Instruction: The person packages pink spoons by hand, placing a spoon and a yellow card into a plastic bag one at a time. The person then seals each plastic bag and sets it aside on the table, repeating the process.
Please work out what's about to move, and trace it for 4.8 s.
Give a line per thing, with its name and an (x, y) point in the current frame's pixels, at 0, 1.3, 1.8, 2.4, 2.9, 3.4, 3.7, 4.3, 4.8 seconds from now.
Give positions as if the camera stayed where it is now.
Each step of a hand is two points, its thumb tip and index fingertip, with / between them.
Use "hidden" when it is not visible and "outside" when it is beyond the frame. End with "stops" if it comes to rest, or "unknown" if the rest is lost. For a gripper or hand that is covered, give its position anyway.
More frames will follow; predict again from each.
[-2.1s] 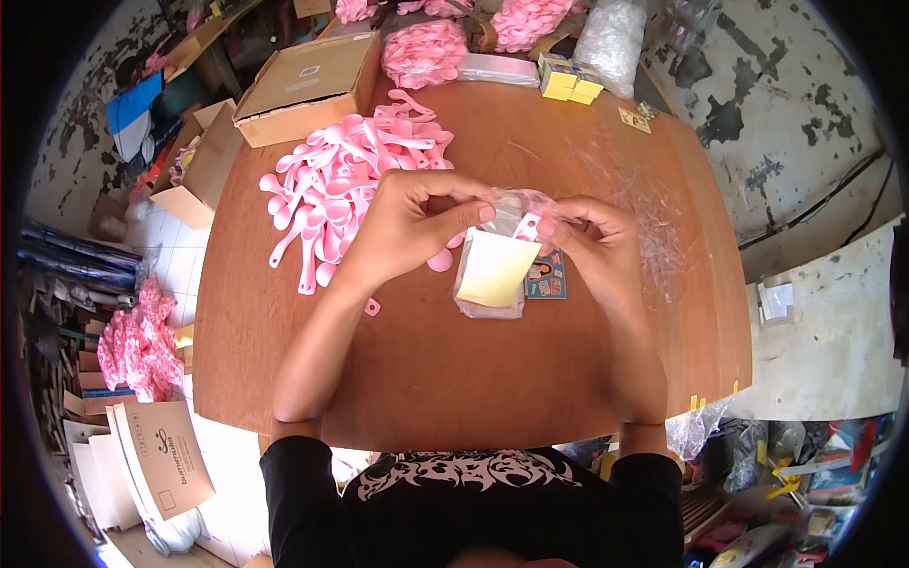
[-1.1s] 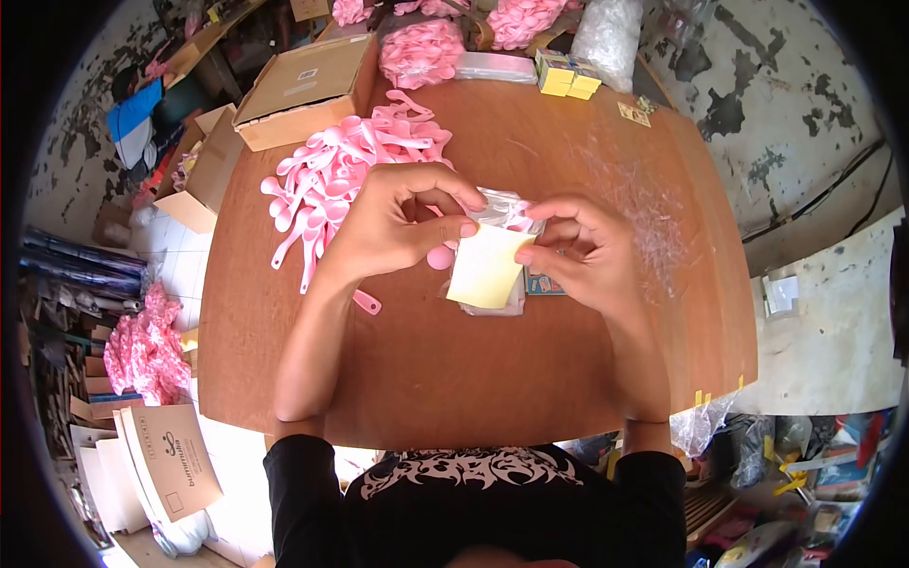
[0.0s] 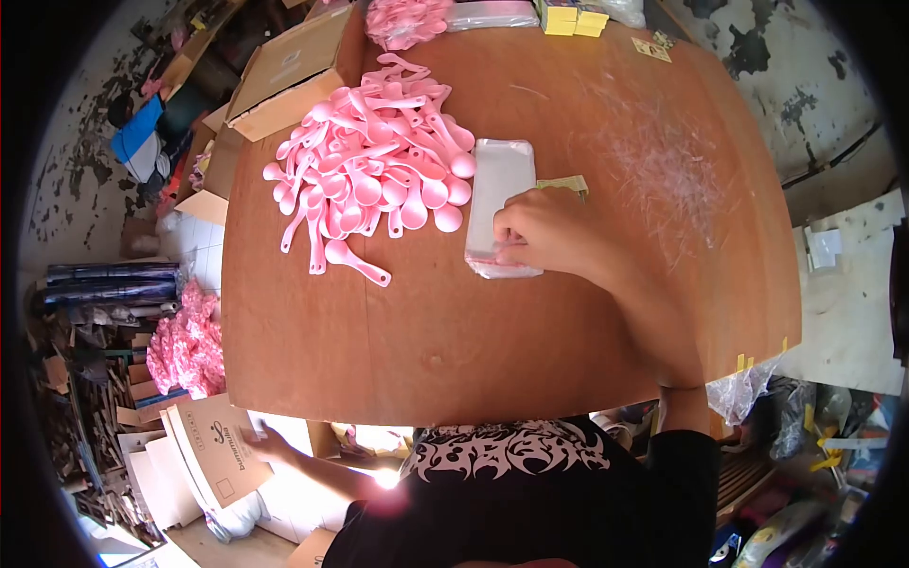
clear plastic bag: (501, 203) (500, 233) (492, 167) (493, 157) (493, 170) (503, 192) (502, 215) (365, 143) (367, 134)
yellow printed card: (564, 189) (564, 189) (555, 215) (582, 168) (556, 169) (502, 209) (481, 233) (354, 223) (352, 212)
pink plastic spoon: (355, 263) (355, 263) (355, 263) (355, 263) (355, 263) (355, 263) (355, 263) (355, 263) (385, 258)
left hand: (250, 414)/(232, 424) (472, 225)/(490, 207) (463, 154)/(466, 152) (473, 147)/(480, 129) (498, 179)/(509, 148) (503, 173)/(513, 144) (501, 175)/(517, 156) (361, 150)/(356, 87) (367, 147)/(355, 86)
right hand: (505, 245)/(513, 234) (521, 213)/(519, 205) (570, 247)/(561, 209) (625, 145)/(619, 128) (598, 141)/(595, 124) (539, 177)/(535, 159) (514, 222)/(501, 202) (381, 276)/(363, 265) (414, 245)/(406, 233)

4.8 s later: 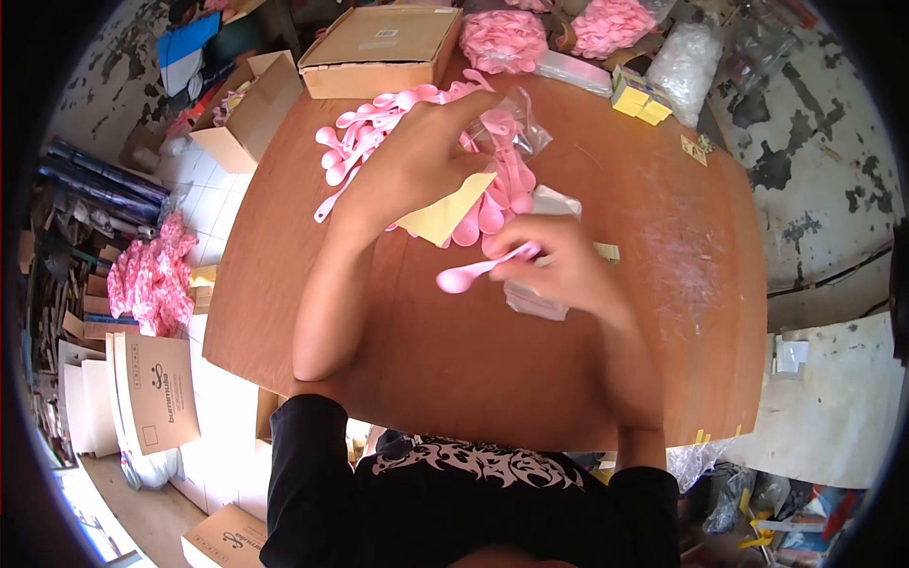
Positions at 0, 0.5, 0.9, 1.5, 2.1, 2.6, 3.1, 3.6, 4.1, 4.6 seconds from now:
clear plastic bag: (497, 149) (542, 213) (546, 228) (552, 240) (576, 235) (591, 242) (600, 248) (615, 265) (620, 280) (628, 289)
yellow printed card: (446, 212) (491, 248) (488, 262) (508, 270) (552, 263) (572, 268) (581, 278) (590, 289) (595, 311) (608, 311)
pink plastic spoon: (486, 267) (635, 250) (643, 271) (671, 203) (625, 204) (635, 240) (636, 256) (638, 275) (639, 293) (662, 295)
left hand: (495, 161)/(506, 103) (540, 212)/(565, 163) (532, 225)/(569, 180) (556, 245)/(591, 192) (592, 231)/(602, 171) (603, 227)/(614, 191) (603, 254)/(621, 228) (604, 243)/(623, 215) (612, 267)/(633, 241) (605, 270)/(638, 246)
right hand: (497, 263)/(496, 250) (621, 207)/(609, 190) (615, 213)/(605, 182) (706, 180)/(718, 171) (625, 185)/(627, 178) (632, 215)/(631, 201) (624, 237)/(630, 227) (732, 236)/(737, 225) (653, 258)/(667, 246) (719, 264)/(717, 266)

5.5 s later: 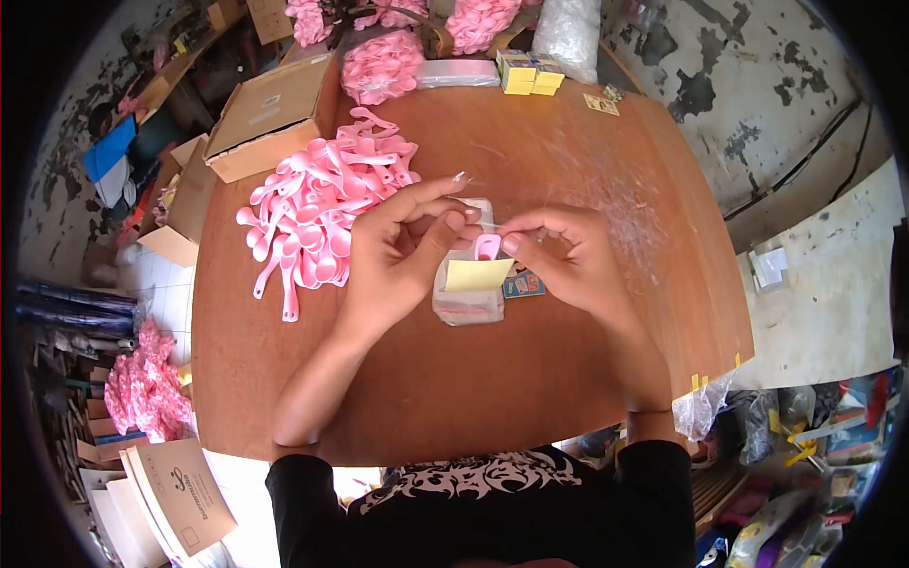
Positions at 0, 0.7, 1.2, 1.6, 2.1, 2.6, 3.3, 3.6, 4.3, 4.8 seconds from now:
clear plastic bag: (481, 258) (493, 280) (485, 277) (203, 450) hidden hidden hidden hidden hidden hidden
yellow printed card: (477, 274) (491, 302) (482, 293) (213, 455) hidden hidden hidden hidden hidden hidden
clear plastic bag: hidden hidden hidden (463, 259) (463, 259) (463, 259) (463, 259) (470, 298) (468, 210) (496, 268)
yellow printed card: (524, 283) (524, 283) (524, 283) (524, 283) (524, 283) (524, 283) (524, 283) (524, 283) (510, 271) (508, 222)
left hand: (461, 215)/(463, 173) (466, 233)/(475, 220) (471, 250)/(475, 222) (186, 461)/(162, 448) (272, 398)/(246, 364) (423, 322)/(424, 315) outside (460, 309)/(458, 293) (457, 210)/(460, 206) (474, 264)/(476, 261)
right hand: (504, 247)/(497, 230) (537, 234)/(522, 225) (521, 261)/(512, 231) (553, 261)/(550, 212) (475, 297)/(474, 289) (477, 299)/(479, 294) (483, 283)/(485, 281) (495, 315)/(494, 311) (531, 287)/(528, 278) (562, 215)/(559, 208)

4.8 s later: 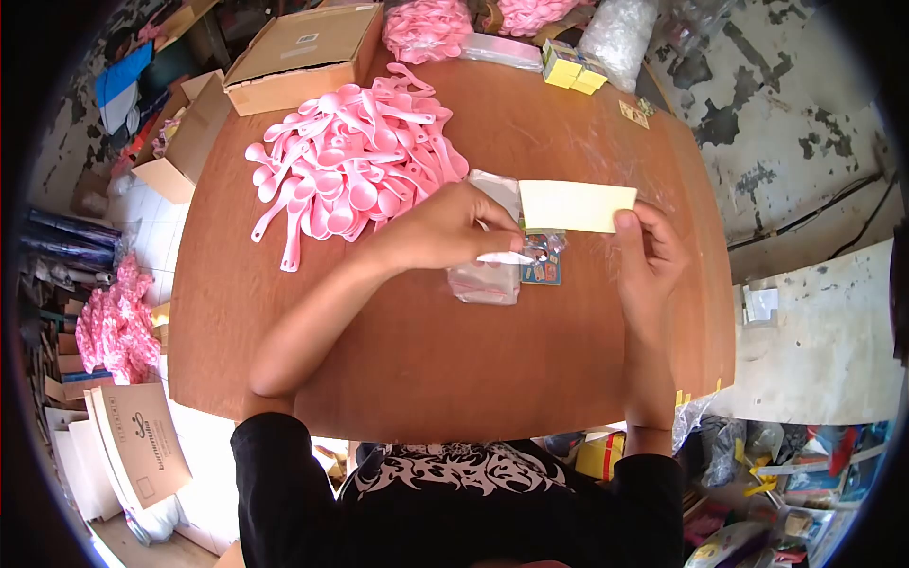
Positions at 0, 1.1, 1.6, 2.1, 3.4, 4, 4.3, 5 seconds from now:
clear plastic bag: (514, 251) (528, 257) (546, 255) (477, 143) (503, 204) (506, 211) (504, 220) (512, 208)
yellow printed card: (575, 206) (521, 253) (480, 214) (434, 175) (477, 228) (470, 241) (470, 245) hidden
pink plastic spoon: hidden hidden hidden hidden (540, 146) (536, 157) (533, 160) (520, 168)
left hand: (515, 241)/(513, 239) (532, 248)/(532, 238) (541, 254)/(546, 236) (449, 177)/(447, 108) (499, 215)/(505, 157) (498, 210)/(503, 156) (500, 214)/(508, 152) (508, 216)/(512, 145)
right hand: (617, 212)/(613, 204) (556, 240)/(561, 224) (528, 281)/(517, 264) (499, 179)/(487, 171) (547, 137)/(586, 100) (548, 144)/(595, 111) (540, 150)/(585, 116) (524, 166)/(564, 124)

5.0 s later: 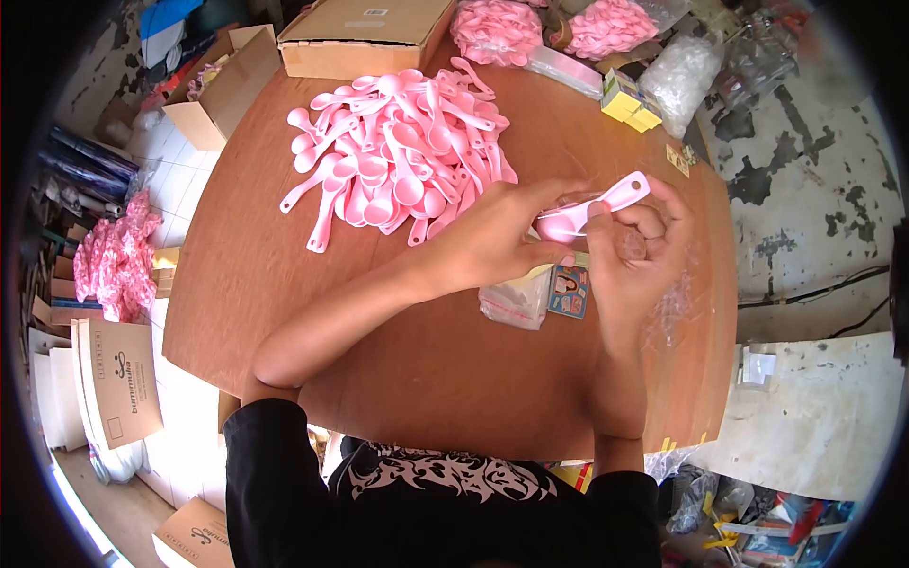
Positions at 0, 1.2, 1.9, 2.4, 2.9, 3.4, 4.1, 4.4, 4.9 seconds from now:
clear plastic bag: (554, 234) (561, 297) (607, 331) (594, 326) (592, 326) (570, 275) (583, 292) (586, 304) (564, 311)
yellow printed card: hidden (523, 327) (564, 355) (551, 356) (557, 353) (567, 291) (574, 315) (577, 323) (557, 328)
pink plastic spoon: (589, 209) (552, 292) (579, 333) (575, 331) (572, 329) (575, 270) (586, 260) (589, 264) (576, 270)
left hand: (565, 252)/(585, 182) (583, 259)/(597, 249) (594, 316)/(620, 289) (573, 316)/(614, 285) (585, 317)/(608, 294) (583, 252)/(594, 230) (584, 247)/(596, 235) (569, 245)/(597, 247) (565, 292)/(588, 255)
right hand: (593, 207)/(642, 176) (610, 252)/(617, 235) (706, 299)/(725, 289) (622, 304)/(635, 299) (701, 304)/(699, 296) (611, 281)/(617, 241) (631, 263)/(624, 248) (636, 276)/(627, 266) (594, 303)/(618, 271)

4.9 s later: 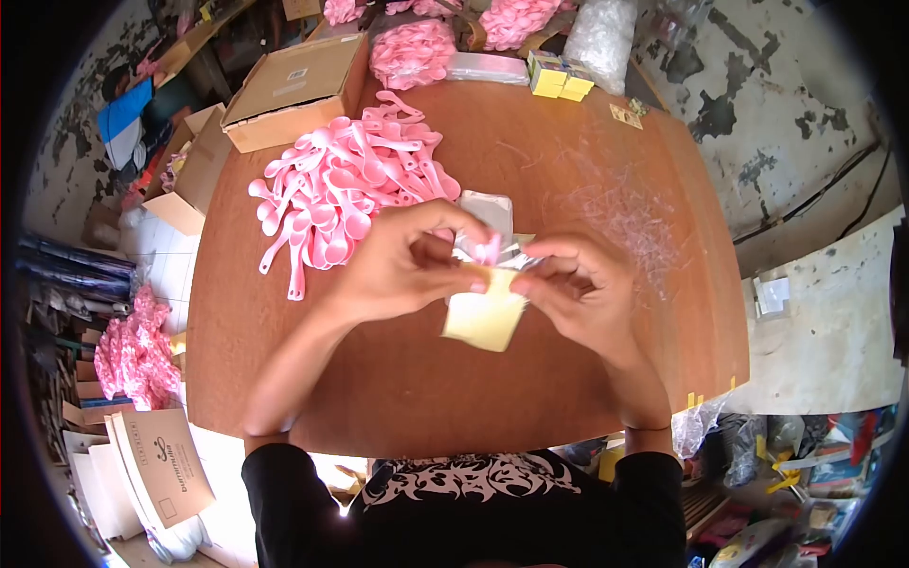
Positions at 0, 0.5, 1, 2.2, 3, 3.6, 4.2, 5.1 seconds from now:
clear plastic bag: (487, 291) (244, 492) hidden hidden hidden hidden hidden hidden
yellow printed card: (484, 308) (247, 496) hidden hidden hidden hidden hidden hidden
clear plastic bag: hidden (479, 253) (479, 253) (446, 197) (470, 266) (490, 259) (401, 206) (391, 212)
yellow printed card: (531, 241) (531, 241) (531, 241) (530, 267) (504, 237) (467, 279) (357, 267) (367, 266)
left hand: (481, 274)/(490, 233) (240, 477)/(238, 462) (193, 342)/(188, 312) (435, 189)/(433, 173) (472, 262)/(481, 243) (493, 241)/(500, 218) (392, 224)/(410, 178) (394, 223)/(401, 183)
right hand: (520, 276)/(531, 239) (501, 286)/(502, 281) (493, 279)/(493, 277) (540, 295)/(541, 282) (537, 210)/(536, 203) (504, 257)/(494, 241) (459, 189)/(454, 181) (444, 176)/(448, 174)

